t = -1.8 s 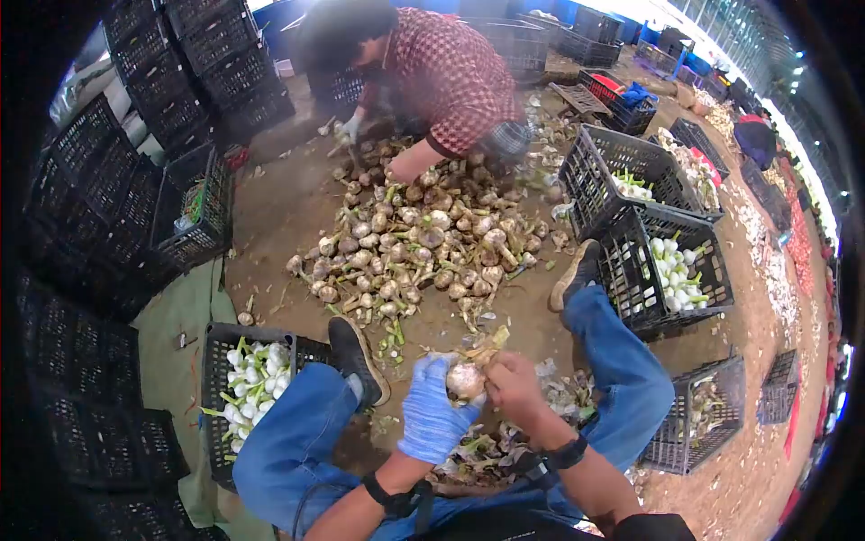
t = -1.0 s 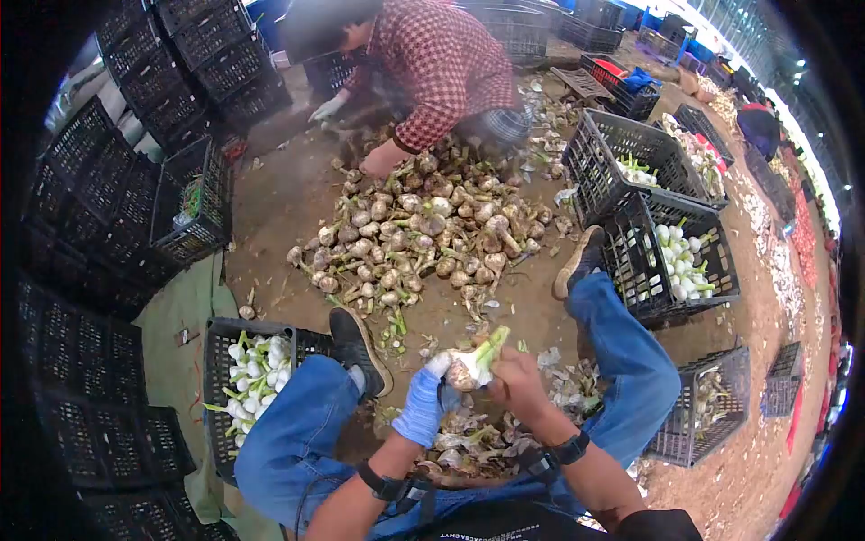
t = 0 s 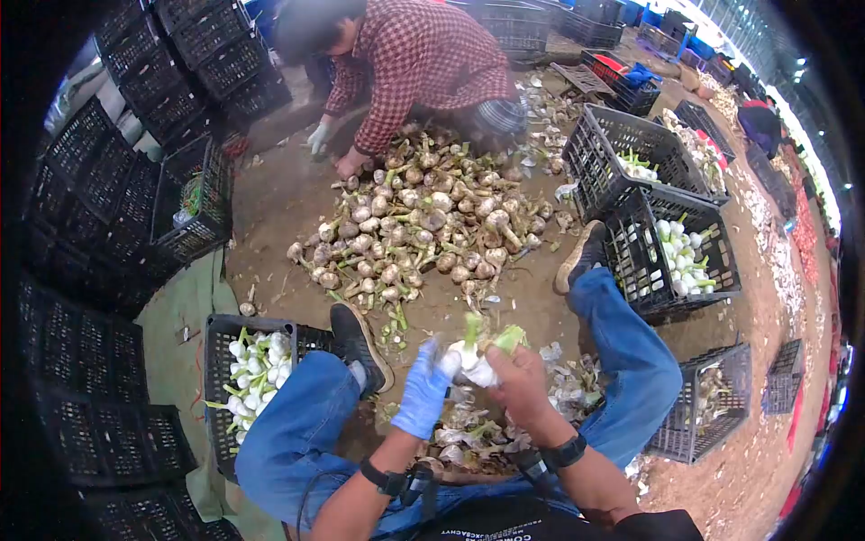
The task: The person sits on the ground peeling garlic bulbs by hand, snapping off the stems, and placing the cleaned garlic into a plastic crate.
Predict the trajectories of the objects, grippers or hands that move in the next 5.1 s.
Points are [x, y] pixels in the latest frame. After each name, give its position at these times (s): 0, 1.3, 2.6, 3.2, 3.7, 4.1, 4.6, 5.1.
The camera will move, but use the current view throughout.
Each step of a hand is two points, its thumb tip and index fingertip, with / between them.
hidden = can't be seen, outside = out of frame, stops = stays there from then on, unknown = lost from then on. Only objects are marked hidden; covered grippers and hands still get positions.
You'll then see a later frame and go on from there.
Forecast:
garlic bulb with green stem: [465, 358] [440, 380] [448, 368] [467, 377] [469, 365] [465, 369] stops
left hand: [452, 355]/[444, 339] [414, 346]/[440, 355] [432, 360]/[442, 342] [451, 362]/[466, 365] [464, 371]/[456, 348] [468, 377]/[452, 355] [452, 370]/[459, 350] [442, 371]/[462, 355]
right hand: [490, 350]/[480, 354] [459, 391]/[466, 409] [510, 336]/[496, 328] [486, 359]/[484, 362] [500, 372]/[506, 357] [488, 378]/[490, 373] [510, 371]/[514, 361] [499, 380]/[500, 368]

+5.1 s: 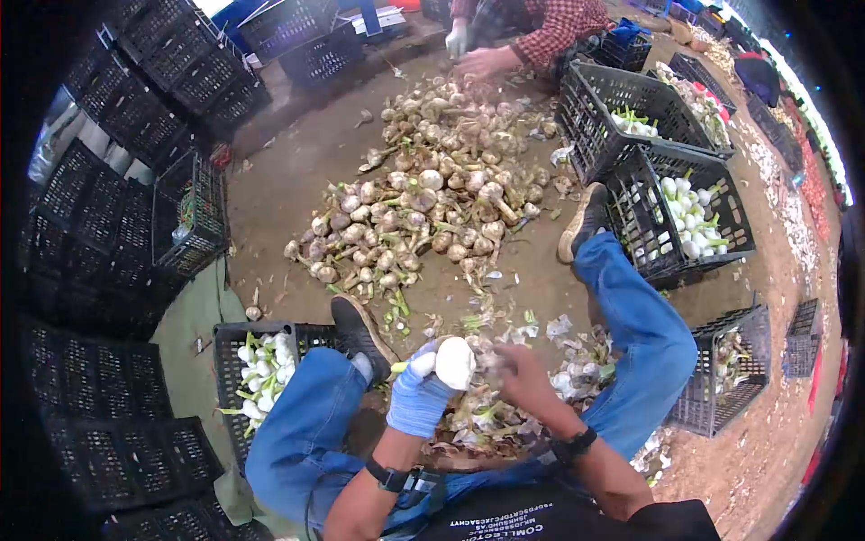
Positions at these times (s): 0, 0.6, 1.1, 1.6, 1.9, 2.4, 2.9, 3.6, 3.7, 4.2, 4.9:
garlic bulb with green stem: [454, 362] [678, 226] hidden hidden hidden hidden hidden hidden hidden hidden hidden
garlic bulb with thin pale stem: hidden hidden [489, 228] [466, 324] [464, 363] [464, 366] [468, 365] [463, 366] [462, 365] [460, 378] [458, 375]
left hand: [428, 364]/[451, 343] [486, 378]/[482, 359] [471, 357]/[475, 349] [461, 345]/[427, 320] [474, 370]/[459, 336] [471, 373]/[460, 339] [482, 374]/[460, 344] [434, 349]/[469, 343] [429, 342]/[468, 340] [435, 350]/[476, 352] [434, 349]/[477, 341]
right hand: [498, 365]/[498, 351] [693, 230]/[663, 224] [487, 229]/[495, 214] [475, 308]/[460, 323] [465, 349]/[462, 363] [483, 357]/[485, 345] [494, 351]/[496, 356] [481, 349]/[483, 367] [482, 353]/[484, 370] [478, 368]/[480, 368] [478, 366]/[473, 359]

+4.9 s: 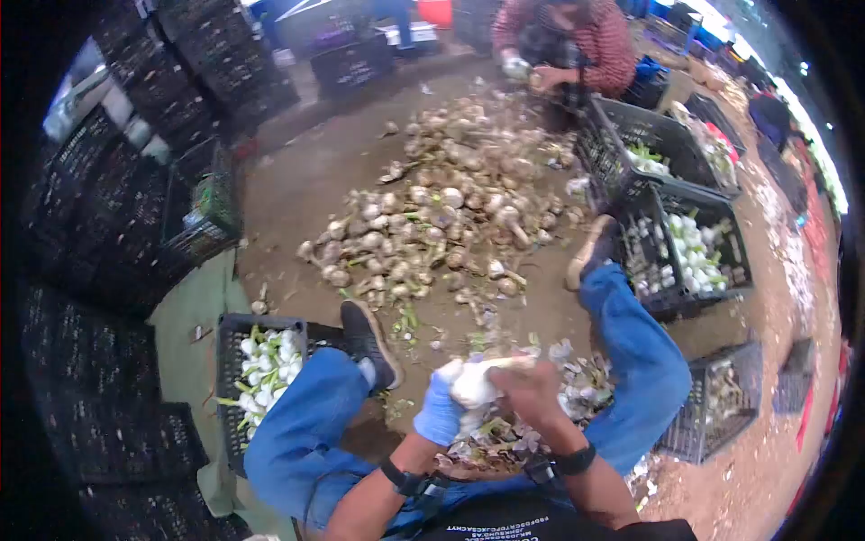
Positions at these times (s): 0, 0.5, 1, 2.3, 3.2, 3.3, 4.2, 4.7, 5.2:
garlic bulb with thin pale stem: [473, 383] [492, 387] [495, 384] [477, 383] [483, 384] [484, 386] [489, 381] [480, 376] [478, 369]
left hand: [452, 357]/[491, 354] [470, 370]/[505, 365] [506, 386]/[489, 348] [465, 369]/[477, 358] [491, 396]/[478, 360] [489, 401]/[479, 366] [501, 394]/[504, 363] [459, 367]/[478, 368] [480, 376]/[474, 345]
right hand: [495, 375]/[490, 368] [519, 378]/[519, 370] [510, 365]/[503, 361] [502, 368]/[502, 373] [506, 385]/[517, 389] [497, 390]/[506, 395] [512, 377]/[515, 381] [506, 361]/[511, 370] [500, 377]/[503, 361]

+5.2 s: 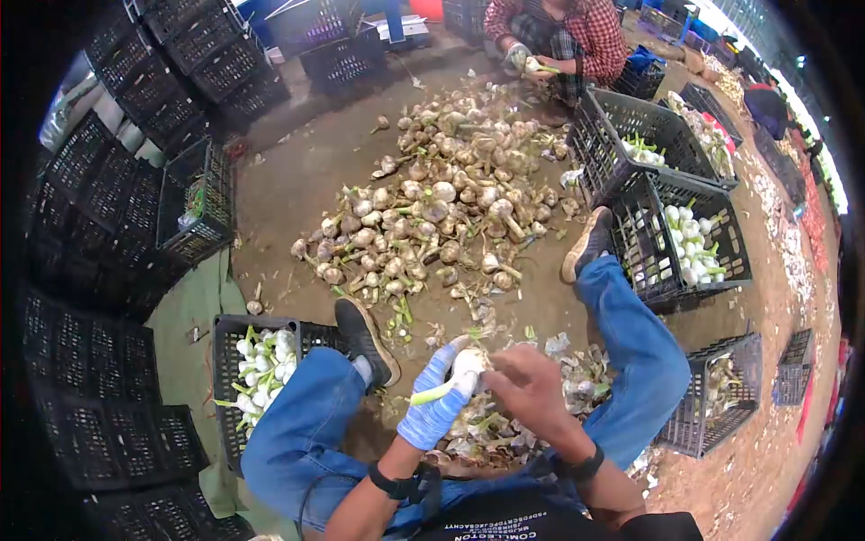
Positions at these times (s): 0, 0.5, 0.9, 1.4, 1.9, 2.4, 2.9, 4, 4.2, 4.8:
garlic bulb with thin pale stem: [469, 368] [475, 381] [468, 376] [472, 378] [477, 378] [476, 382] [478, 382] [620, 288] hidden hidden
left hand: [472, 376]/[465, 343] [479, 389]/[472, 350] [464, 379]/[450, 337] [472, 386]/[470, 357] [476, 388]/[473, 355] [476, 389]/[473, 360] [479, 393]/[479, 365] [482, 380]/[485, 386] [480, 373]/[485, 378] [461, 356]/[467, 358]
right hand: [492, 376]/[495, 360] [498, 382]/[499, 376] [513, 367]/[513, 352] [491, 383]/[497, 386] [501, 369]/[512, 376] [505, 369]/[515, 371] [498, 378]/[505, 386] [636, 284]/[616, 285] [638, 237]/[629, 235] [512, 233]/[520, 224]

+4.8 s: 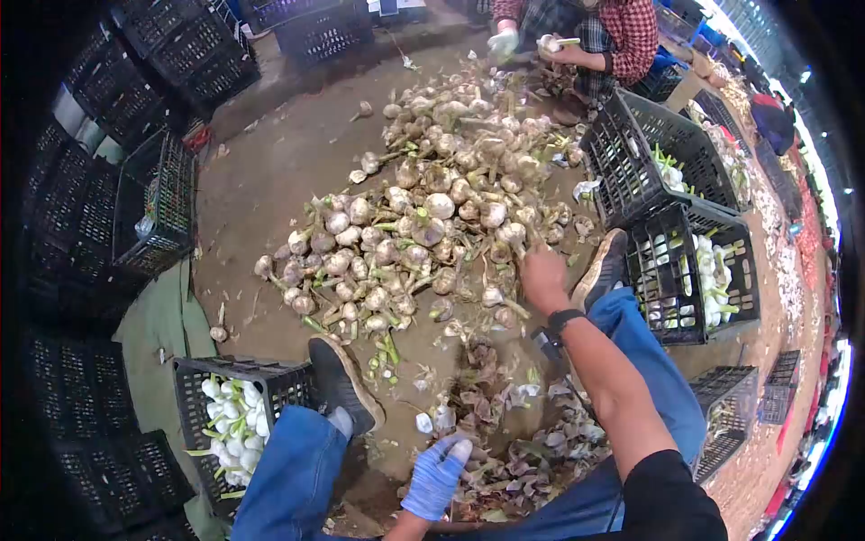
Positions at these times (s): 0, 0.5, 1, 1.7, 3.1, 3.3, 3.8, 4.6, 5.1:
large garlic bulb with thick stem: [512, 235] [486, 411] [500, 488] [493, 475] [501, 500] [491, 498] [501, 478] [465, 508] [477, 505]
left hand: [466, 444]/[471, 439] [449, 440]/[453, 421] [508, 495]/[486, 455] [504, 482]/[487, 467] [461, 483]/[506, 496] [448, 484]/[481, 482] [483, 476]/[488, 444] [431, 495]/[470, 467] [480, 505]/[484, 475]
right hand: [522, 265]/[532, 253] [532, 403]/[530, 388] [534, 482]/[526, 483] [521, 452]/[519, 466] [527, 478]/[520, 491] [522, 490]/[522, 506] [538, 483]/[528, 476] [511, 502]/[530, 476] [498, 508]/[505, 505]

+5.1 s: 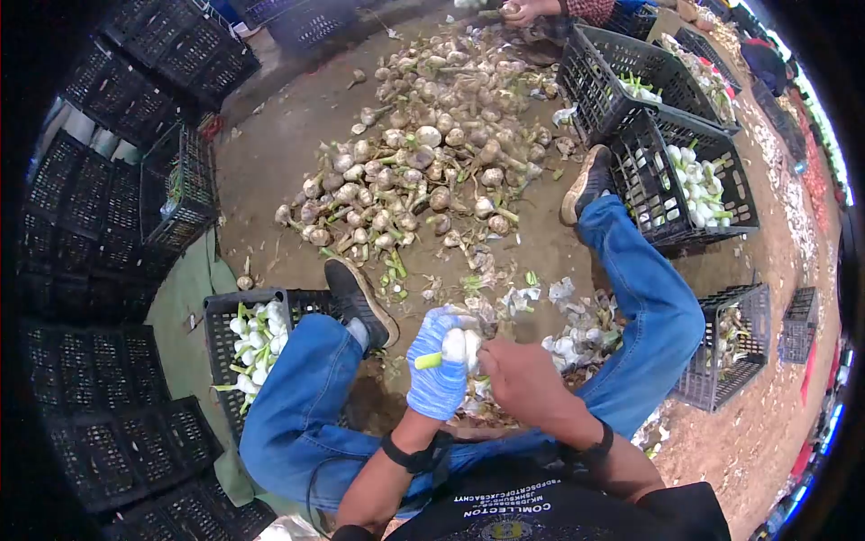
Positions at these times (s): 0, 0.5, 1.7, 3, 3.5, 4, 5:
large garlic bulb with thick stem: [462, 348] [467, 348] [494, 336] hidden hidden hidden hidden
small garlic bulb with leafy stem: [484, 207] [484, 207] [484, 207] [464, 277] [498, 341] [485, 339] [484, 338]
left hand: [460, 335]/[469, 324] [461, 331]/[470, 326] [480, 332]/[482, 316] [442, 303]/[438, 289] [509, 354]/[492, 313] [491, 343]/[474, 314] [487, 329]/[482, 312]
right hand: [487, 359]/[495, 360] [488, 359]/[499, 355] [513, 340]/[510, 311] [510, 268]/[504, 263] [526, 324]/[521, 338] [510, 319]/[509, 331] [501, 322]/[496, 333]

